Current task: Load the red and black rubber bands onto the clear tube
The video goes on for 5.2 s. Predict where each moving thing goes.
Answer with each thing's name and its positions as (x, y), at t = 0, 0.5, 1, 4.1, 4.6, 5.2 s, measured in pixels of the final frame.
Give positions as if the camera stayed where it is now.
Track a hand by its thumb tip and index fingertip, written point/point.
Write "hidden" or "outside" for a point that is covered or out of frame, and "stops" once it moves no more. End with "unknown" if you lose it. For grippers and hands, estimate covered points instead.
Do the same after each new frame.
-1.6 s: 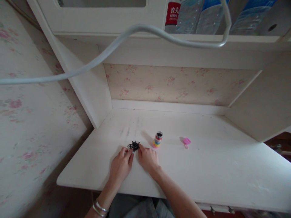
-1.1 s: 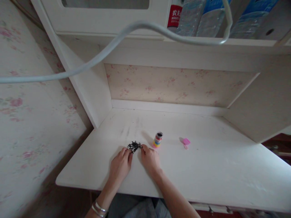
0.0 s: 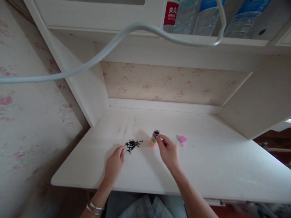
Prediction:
left hand: (124, 152)/(125, 149) (123, 151)/(124, 148) (123, 151)/(124, 148) (156, 131)/(157, 129) (158, 137)/(159, 130) (158, 137)/(159, 135)
right hand: (158, 138)/(156, 138) (159, 132)/(156, 132) (163, 139)/(157, 133) unknown

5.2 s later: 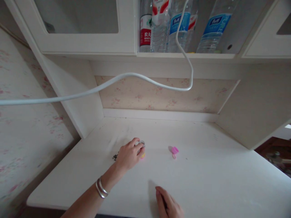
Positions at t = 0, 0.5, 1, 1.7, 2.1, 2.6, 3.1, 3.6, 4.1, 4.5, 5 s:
clear tube with colorful bands: (142, 150) (140, 149) (138, 151) (136, 149) stops
small black rubber band: hidden hidden hidden hidden hidden hidden (128, 158) (138, 154) (136, 142) stops
left hand: (143, 148)/(144, 146) (139, 144)/(142, 146) (132, 145)/(140, 145) (129, 145)/(138, 144) (117, 155)/(121, 152) (116, 168)/(116, 168) (110, 166)/(112, 166) (107, 164)/(110, 167) (108, 164)/(110, 165) stops
right hand: (158, 192)/(155, 189) (158, 195)/(154, 191) (158, 196)/(153, 192) (157, 195)/(153, 192) (150, 186)/(146, 186) (126, 161)/(126, 162) (129, 159)/(129, 160) (140, 155)/(140, 153) (138, 142)/(138, 141) (139, 140)/(139, 140) (135, 146)/(136, 143)

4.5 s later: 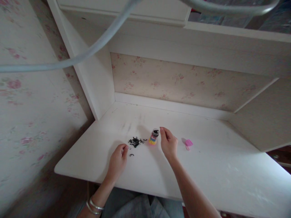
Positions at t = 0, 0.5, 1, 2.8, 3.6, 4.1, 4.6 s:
left hand: (127, 147)/(128, 147) (127, 147)/(128, 147) (128, 149)/(130, 146) (149, 136)/(157, 130) (150, 132)/(158, 131) (151, 133)/(158, 133) (152, 133)/(160, 132)
right hand: (162, 130)/(160, 129) (159, 135)/(157, 132) (165, 139)/(161, 139) stops

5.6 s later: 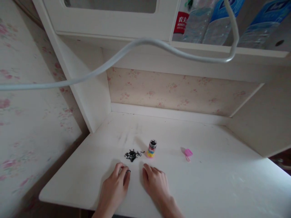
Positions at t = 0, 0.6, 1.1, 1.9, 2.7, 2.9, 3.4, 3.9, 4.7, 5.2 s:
small black rubber band: (139, 154) (140, 158) (146, 163) (150, 161) (155, 142) (154, 142) hidden hidden hidden hidden
small black rubber band: (129, 171) (127, 173) (127, 173) (127, 173) hidden hidden hidden hidden hidden (151, 153)
left hand: (128, 174)/(129, 171) (124, 175)/(125, 174) (124, 176)/(126, 173) (125, 176)/(126, 173) (125, 176)/(126, 174) (125, 176)/(126, 173) (125, 177)/(126, 174) (125, 176)/(126, 175) (128, 176)/(127, 175) (150, 151)/(150, 152)
right hand: (146, 170)/(144, 168) (143, 160)/(142, 163) (149, 167)/(149, 168) (155, 165)/(152, 165) (157, 144)/(154, 144) (157, 144)/(155, 144) (153, 147)/(152, 143) (154, 143)/(154, 149) (171, 155)/(163, 160) (167, 158)/(160, 163)

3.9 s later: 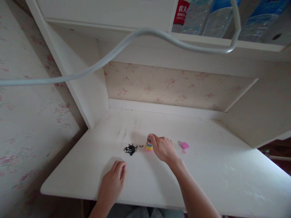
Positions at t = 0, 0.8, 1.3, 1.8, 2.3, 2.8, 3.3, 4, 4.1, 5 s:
small black rubber band: hidden hidden (149, 146) (155, 136) hidden hidden hidden hidden hidden hidden
left hand: (125, 168)/(126, 167) (127, 168)/(127, 167) (148, 144)/(148, 145) (155, 132)/(156, 134) (143, 142)/(153, 135) (147, 143)/(154, 140) (144, 141)/(154, 136) stops
right hand: (152, 136)/(152, 142) (168, 148)/(161, 152) (165, 150)/(158, 155) stops

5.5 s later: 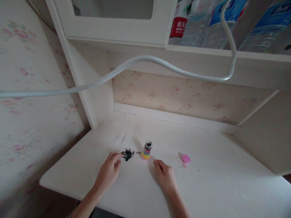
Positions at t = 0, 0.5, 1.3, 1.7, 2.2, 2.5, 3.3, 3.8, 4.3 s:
small black rubber band: (138, 153) (137, 152) (142, 148) (146, 141) hidden hidden hidden hidden hidden
left hand: (120, 159)/(124, 156) (120, 166)/(126, 159) (120, 163)/(122, 161) (120, 163)/(121, 162) (117, 162)/(119, 160) (116, 162)/(118, 161) (117, 162)/(119, 162) (144, 141)/(145, 143) (140, 142)/(145, 141)
right hand: (156, 161)/(153, 167) (135, 163)/(137, 153) (143, 152)/(142, 154) (148, 140)/(147, 143) (157, 148)/(156, 148) (148, 169)/(146, 170) (147, 172)/(144, 173) stops

